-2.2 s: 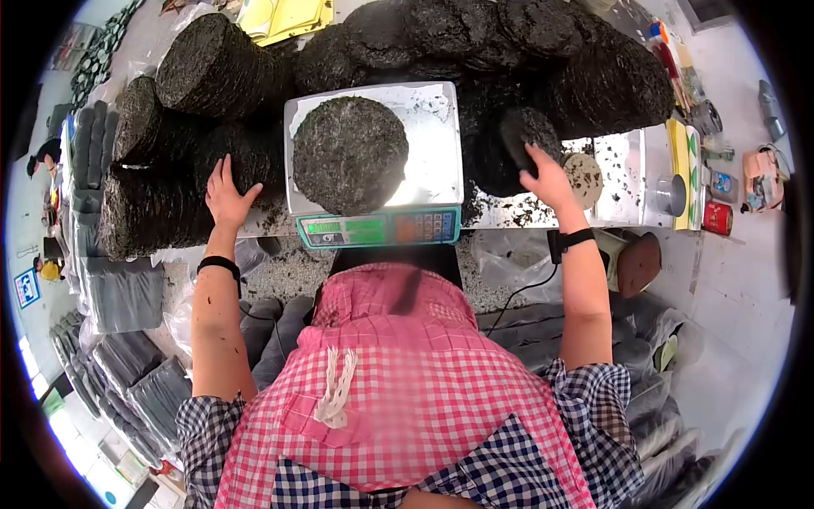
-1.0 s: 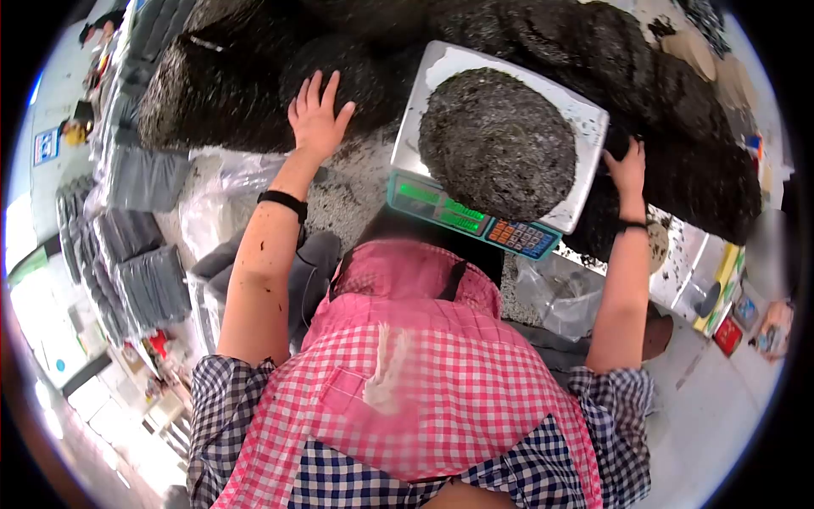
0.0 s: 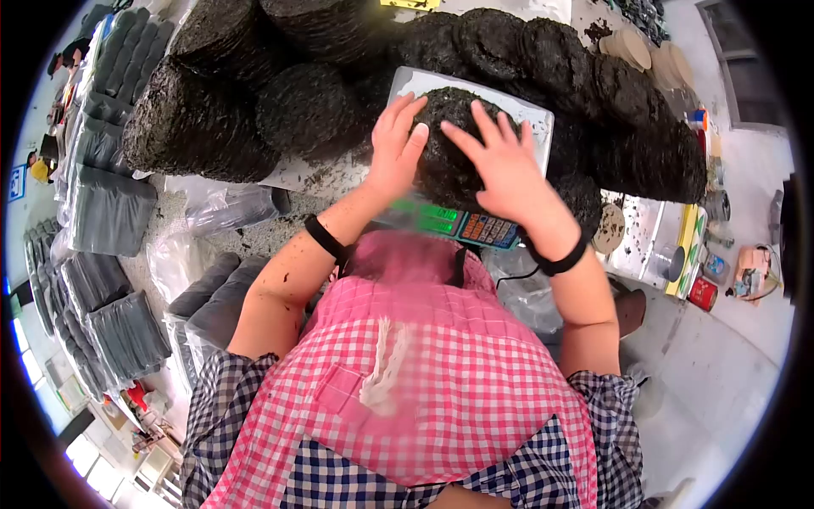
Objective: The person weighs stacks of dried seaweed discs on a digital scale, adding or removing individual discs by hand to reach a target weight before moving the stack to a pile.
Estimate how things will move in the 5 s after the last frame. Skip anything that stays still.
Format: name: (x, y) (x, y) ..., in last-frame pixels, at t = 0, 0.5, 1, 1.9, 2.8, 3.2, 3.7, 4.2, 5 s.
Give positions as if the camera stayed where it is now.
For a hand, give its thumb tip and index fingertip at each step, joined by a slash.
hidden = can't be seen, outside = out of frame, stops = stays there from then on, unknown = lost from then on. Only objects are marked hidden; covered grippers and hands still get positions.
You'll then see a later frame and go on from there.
dark seaweed disc: (463, 146) (463, 148) (511, 108) (491, 36) (491, 36) (491, 36) hidden hidden hidden
dark seaweed disc stack: hidden hidden hidden (287, 92) (414, 109) (485, 108) (492, 139) (492, 139) hidden
dark seaweed disc: hidden hidden hidden hidden (576, 127) (511, 117) hidden hidden hidden
dark seaweed disc: hidden hidden hidden hidden hidden (579, 205) (579, 205) (644, 229) (503, 135)
left hand: (421, 130)/(421, 102) (414, 132)/(410, 104) (461, 82)/(458, 64) (278, 118)/(261, 89) (357, 117)/(372, 108) (478, 163)/(486, 122) (343, 154)/(328, 116) (471, 188)/(503, 149) (430, 79)/(415, 61)
right hand: (485, 178)/(450, 124) (515, 160)/(524, 167) (545, 101)/(555, 102) (489, 127)/(484, 106) (604, 156)/(594, 138) (464, 168)/(505, 125) (561, 221)/(595, 208) (636, 243)/(646, 239) (562, 137)/(584, 125)

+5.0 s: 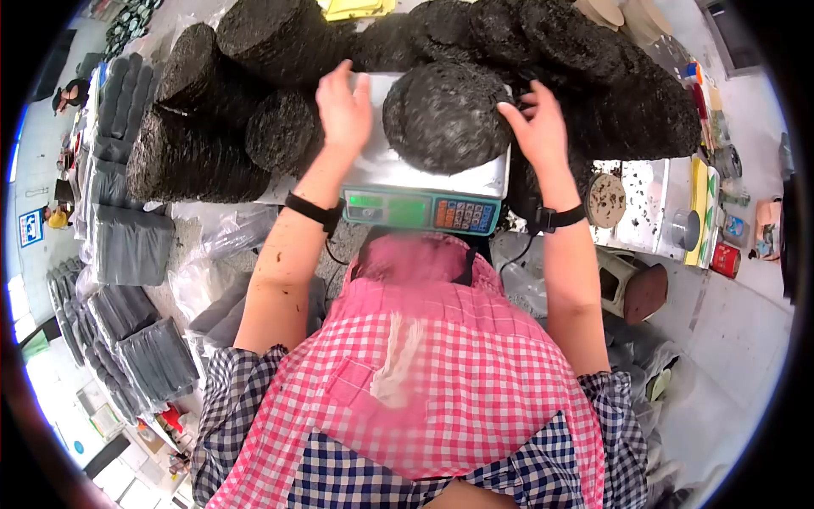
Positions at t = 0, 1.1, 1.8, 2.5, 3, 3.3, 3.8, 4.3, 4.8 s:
dark seaweed disc: (448, 116) (444, 121) (447, 116) (447, 116) (447, 116) (449, 117) (533, 47) (436, 17) (441, 17)
dark seaweed disc stack: hidden hidden hidden hidden hidden hidden (282, 119) (282, 119) (265, 131)
left hand: (364, 79)/(349, 66) (462, 109)/(469, 86) (326, 59)/(325, 42) (438, 92)/(426, 52) (373, 55)/(372, 40) (423, 92)/(405, 64) (376, 76)/(371, 34) (319, 163)/(274, 128) (275, 150)/(252, 127)
right hand: (511, 104)/(536, 88) (482, 100)/(495, 104) (619, 167)/(613, 171) (579, 124)/(581, 129) (537, 132)/(564, 135) (476, 101)/(502, 119) (550, 38)/(565, 40) (435, 6)/outside (338, 114)/(341, 100)

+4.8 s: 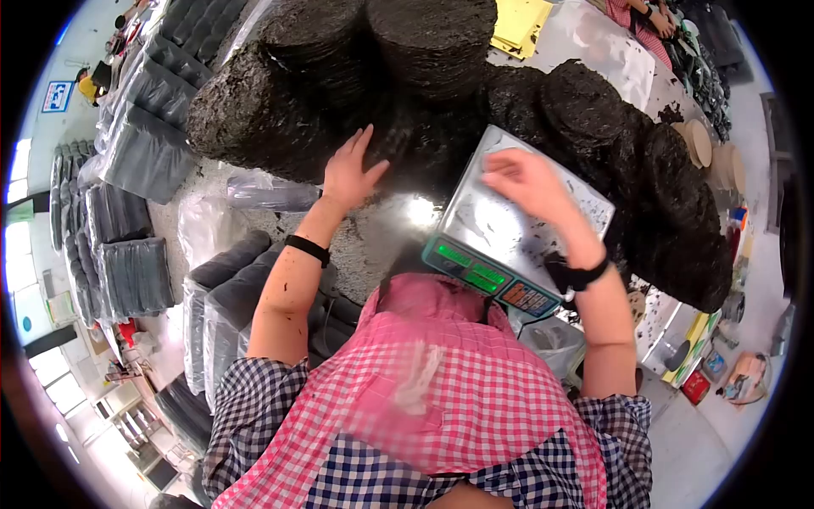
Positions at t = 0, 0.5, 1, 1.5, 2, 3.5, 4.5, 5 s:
dark seaweed disc stack: (378, 137) (306, 122) (459, 146) (481, 183) (481, 183) hidden hidden hidden
dark seaweed disc: hidden hidden hidden (611, 280) (586, 241) (528, 218) (529, 213) (638, 135)
left hand: (383, 165)/(366, 126) (294, 148)/(291, 140) (436, 223)/(451, 192) (410, 170)/(410, 141) (483, 192)/(477, 152) (539, 227)/(562, 195) (517, 213)/(508, 163) (420, 182)/(403, 136)
right hand: (485, 180)/(486, 160) (399, 144)/(408, 127) (529, 218)/(549, 197) (584, 294)/(612, 269) (607, 287)/(613, 263) (569, 215)/(582, 219) (550, 237)/(562, 242) (655, 155)/(679, 161)

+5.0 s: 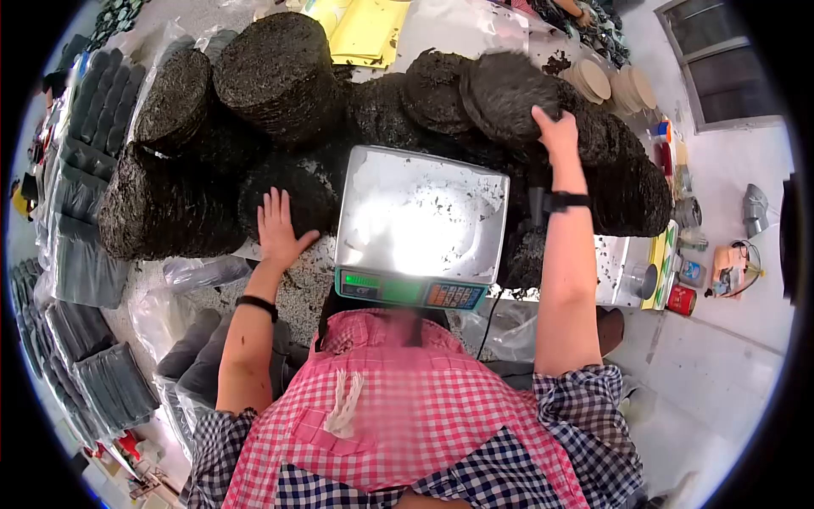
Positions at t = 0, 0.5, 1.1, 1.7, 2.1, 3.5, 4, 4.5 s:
dark seaweed disc stack: hidden hidden (473, 220) (415, 219) (418, 228) (418, 228) hidden hidden
dark seaweed disc: hidden hidden hidden hidden (287, 200) (210, 200) (286, 205) (286, 205)
dark seaweed disc: hidden hidden hidden hidden (547, 281) (582, 260) (430, 233) (429, 230)
left hand: (310, 223)/(279, 186) (259, 212)/(251, 188) (311, 237)/(288, 194) (357, 222)/(362, 209) (306, 240)/(287, 202) (194, 240)/(208, 233) (310, 218)/(293, 192) (305, 204)/(297, 187)
right hand: (535, 109)/(566, 104) (414, 260)/(431, 209) (475, 275)/(476, 244) (475, 244)/(454, 225) (459, 288)/(467, 251) (598, 274)/(596, 264) (492, 221)/(516, 195) (552, 240)/(540, 244)

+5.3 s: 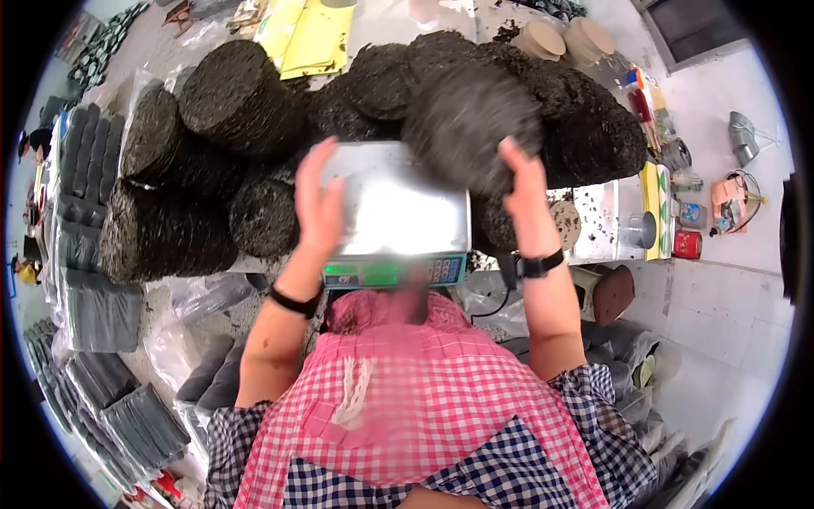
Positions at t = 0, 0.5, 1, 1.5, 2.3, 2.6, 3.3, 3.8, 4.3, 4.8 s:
dark seaweed disc: (265, 216) (265, 216) (265, 216) (327, 195) (332, 183) (370, 204) (339, 203) hidden hidden hidden
dark seaweed disc: (472, 127) (566, 80) (562, 77) hidden hidden hidden hidden hidden hidden hidden
dark seaweed disc: hidden hidden hidden hidden (509, 216) (509, 216) (392, 199) (360, 220) (365, 219) (384, 213)
left hand: (335, 180)/(330, 145) (294, 237)/(256, 205) (282, 233)/(257, 203) (294, 218)/(309, 206) (319, 228)/(309, 204) (352, 251)/(365, 220) (290, 233)/(268, 211) (277, 251)/(268, 226) (355, 221)/(329, 182) (366, 223)/(340, 183)
right hand: (506, 139)/(502, 128) (549, 94)/(557, 94) (598, 140)/(628, 120) (374, 279)/(374, 194) (415, 246)/(420, 206) (490, 242)/(514, 211) (425, 203)/(436, 182) (481, 237)/(480, 212) (458, 208)/(471, 188) (502, 210)/(510, 189)

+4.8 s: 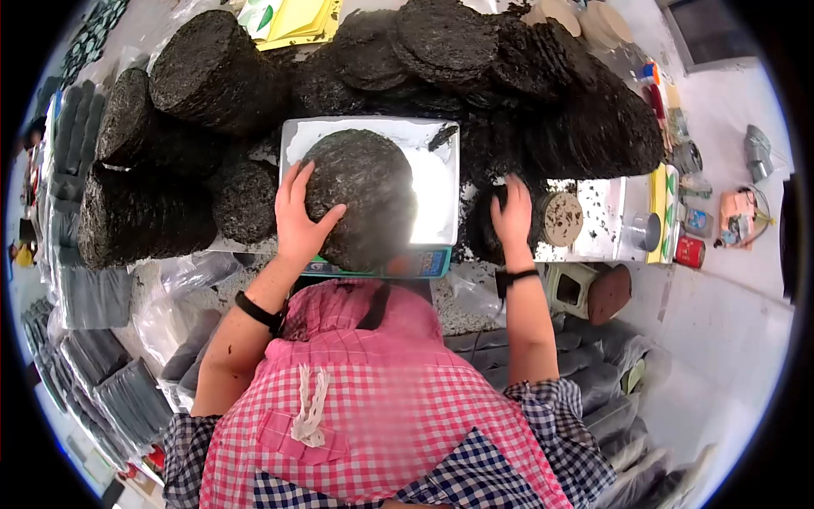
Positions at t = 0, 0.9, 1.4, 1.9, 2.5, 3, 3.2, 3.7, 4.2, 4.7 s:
dark seaweed disc: (357, 199) (352, 203) (368, 199) (496, 73) (463, 38) (447, 33) stops
dark seaweed disc stack: hidden hidden hidden hidden (247, 193) (199, 224) (210, 203) (322, 179) (308, 183) (305, 194)
left hand: (338, 209)/(310, 164) (229, 186)/(233, 166) (347, 181)/(350, 140) (262, 156)/(260, 132) (278, 220)/(245, 178) (164, 256)/(180, 235) (205, 235)/(207, 199) (263, 195)/(253, 173) (314, 230)/(308, 229) (294, 238)/(269, 184)
right hand: (497, 199)/(508, 176) (532, 229)/(528, 222) (396, 217)/(409, 226) (520, 80)/(536, 81) (466, 30)/(521, 38) (303, 228)/(307, 164) (227, 276)/(210, 191) (352, 193)/(362, 169) (337, 203)/(343, 180) (324, 263)/(316, 210)

